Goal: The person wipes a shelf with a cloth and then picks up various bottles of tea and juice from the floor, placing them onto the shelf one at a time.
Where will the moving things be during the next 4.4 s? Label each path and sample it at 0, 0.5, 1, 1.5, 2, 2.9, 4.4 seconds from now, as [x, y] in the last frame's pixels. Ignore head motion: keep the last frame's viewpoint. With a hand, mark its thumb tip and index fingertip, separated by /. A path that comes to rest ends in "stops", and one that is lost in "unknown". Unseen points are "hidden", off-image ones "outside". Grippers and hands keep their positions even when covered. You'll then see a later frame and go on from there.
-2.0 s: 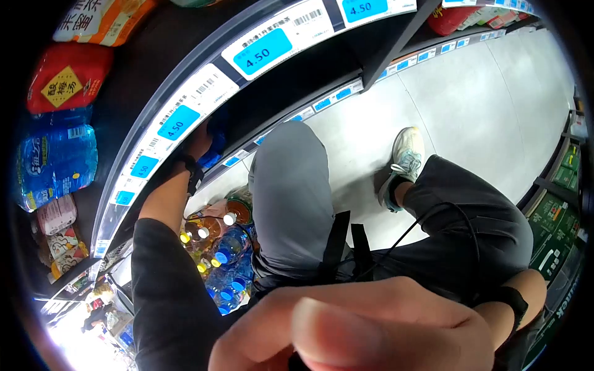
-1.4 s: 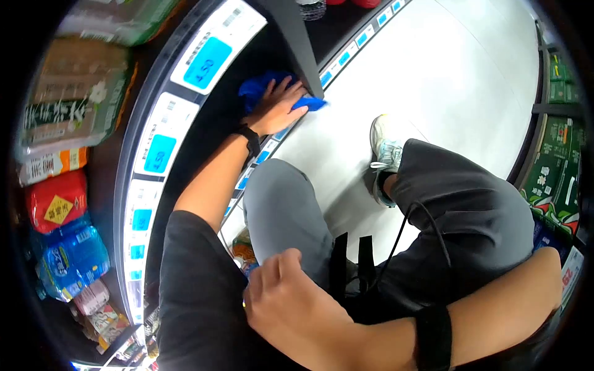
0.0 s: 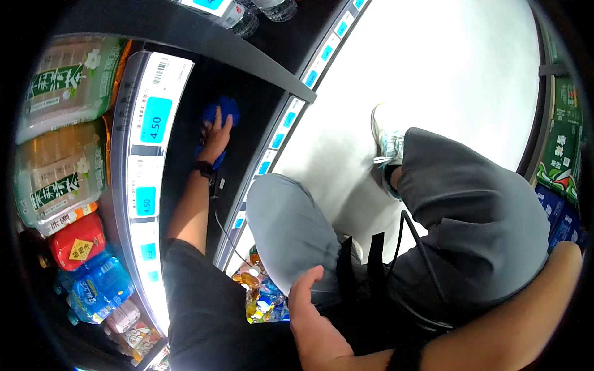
blue cleaning cloth: [219, 125] [244, 117] [255, 129] [233, 122] [230, 92] [241, 51] [209, 100]
left hand: [228, 113]/[214, 105] [259, 127]/[268, 111] [217, 148]/[215, 144] [238, 186]/[238, 181] [259, 202]/[257, 199] [299, 262]/[293, 253] [293, 264]/[286, 255]
right hand: [329, 306]/[319, 281] [306, 269]/[295, 242] [248, 130]/[237, 115] [233, 144]/[236, 110] [219, 108]/[227, 82] [197, 72]/[205, 44] [221, 98]/[207, 93]

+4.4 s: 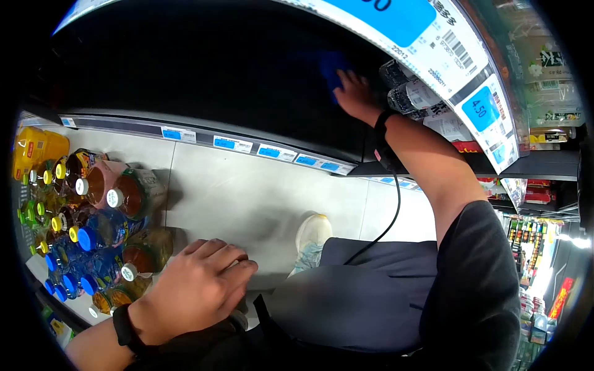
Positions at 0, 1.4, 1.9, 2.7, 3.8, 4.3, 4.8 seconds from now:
blue cleaning cloth: [331, 70] [302, 47] [253, 74] [348, 102] hidden hidden hidden
left hand: [240, 285]/[248, 269] [217, 298]/[220, 288] [228, 309]/[232, 301] [226, 303]/[230, 297] [229, 306]/[230, 302] unknown
right hand: [336, 86]/[338, 67] [289, 59]/[293, 43] [222, 107]/[227, 93] [342, 107]/[343, 95] unknown

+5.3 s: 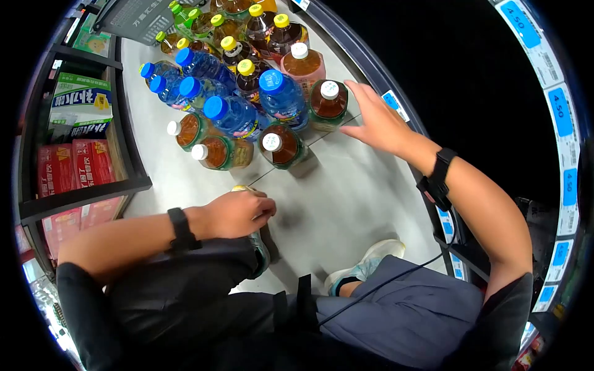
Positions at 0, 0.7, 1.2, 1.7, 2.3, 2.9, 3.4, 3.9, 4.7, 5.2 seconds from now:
green-label jasmine tea bottle: [329, 104] [342, 112] [462, 128] [500, 174] [511, 169] [513, 170] [517, 172] [516, 173] [523, 176] [523, 176]
green-label jasmine tea bottle: [282, 147] [282, 147] [282, 147] [282, 147] [282, 147] [282, 147] [282, 147] [282, 147] [282, 143] [299, 164]
left hand: [267, 216]/[270, 213] [277, 227]/[281, 222] [324, 243]/[327, 241] [324, 246]/[328, 244] [323, 242]/[327, 241] [321, 238]/[325, 237] [307, 231]/[311, 229] [295, 212]/[297, 210] [300, 158]/[276, 123] [296, 180]/[302, 137]
right hand: [346, 125]/[348, 81] [340, 125]/[347, 82] [454, 152]/[492, 114] [493, 177]/[517, 165] [512, 180]/[533, 183] [517, 159]/[528, 164] [524, 157]/[537, 172] [524, 166]/[527, 172] [478, 134]/[486, 122] [402, 165]/[395, 158]

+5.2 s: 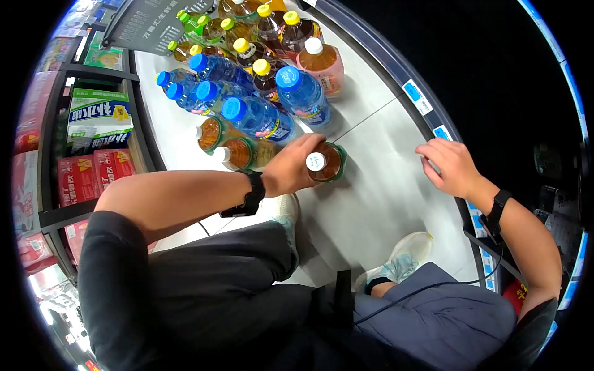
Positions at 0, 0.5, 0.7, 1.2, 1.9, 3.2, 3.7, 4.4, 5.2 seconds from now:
green-label jasmine tea bottle: [325, 161] [348, 162] [364, 176] [420, 179] [540, 182] [543, 169] [543, 173] [545, 179] [545, 179]
left hand: [323, 178]/[326, 134] [345, 172]/[340, 139] [363, 184]/[361, 151] [413, 196]/[409, 153] [381, 187]/[391, 178] [365, 181]/[370, 177] [371, 186]/[380, 180] [167, 182]/[165, 179] [198, 271]/[200, 284]
right hand: [430, 158]/[423, 150] [405, 194]/[403, 172] [387, 205]/[395, 161] [408, 203]/[424, 144] [533, 172]/[551, 172] [542, 177]/[559, 172] [542, 186]/[551, 174] [466, 187]/[475, 196] [383, 196]/[389, 196]

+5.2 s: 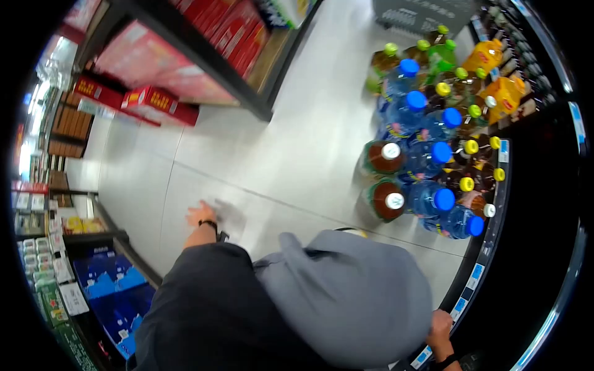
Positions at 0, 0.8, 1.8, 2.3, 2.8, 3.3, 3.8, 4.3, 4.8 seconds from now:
left hand: [200, 198]/[187, 207] [215, 201]/[206, 205] [226, 214]/[224, 207] [225, 211]/[220, 208] [231, 209]/[227, 206] [230, 206]/[227, 201] [235, 204]/[233, 199] [236, 200]/[232, 196] [233, 209]/[232, 203]
right hand: [423, 315]/[428, 319] [486, 280]/[485, 286] [502, 326]/[498, 331] [443, 300]/[443, 308] [385, 322]/[389, 327] [358, 323]/[364, 326] [357, 334]/[360, 342] [441, 370]/outside outside

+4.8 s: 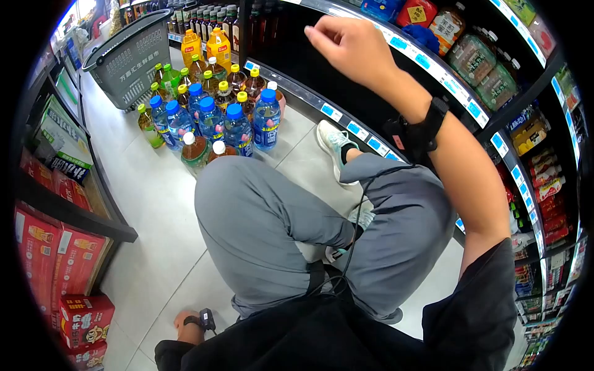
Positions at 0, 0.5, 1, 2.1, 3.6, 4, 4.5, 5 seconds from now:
green-label jasmine tea bottle: [221, 153] [221, 153] [221, 153] [220, 157] [378, 126] [361, 138] [354, 146] [357, 146]
left hand: [197, 315]/[193, 315] [198, 317]/[194, 317] [179, 314]/[172, 315] [221, 162]/[220, 152] [386, 106]/[371, 102] [363, 112]/[357, 120] [342, 116]/[348, 128] [347, 120]/[347, 128]
right hand: [311, 34]/[323, 39] [376, 39]/[373, 54] [411, 96]/[409, 103] [390, 124]/[384, 129] [399, 117]/[381, 117] [376, 125]/[362, 133] [367, 133]/[356, 141] [362, 137]/[356, 142]

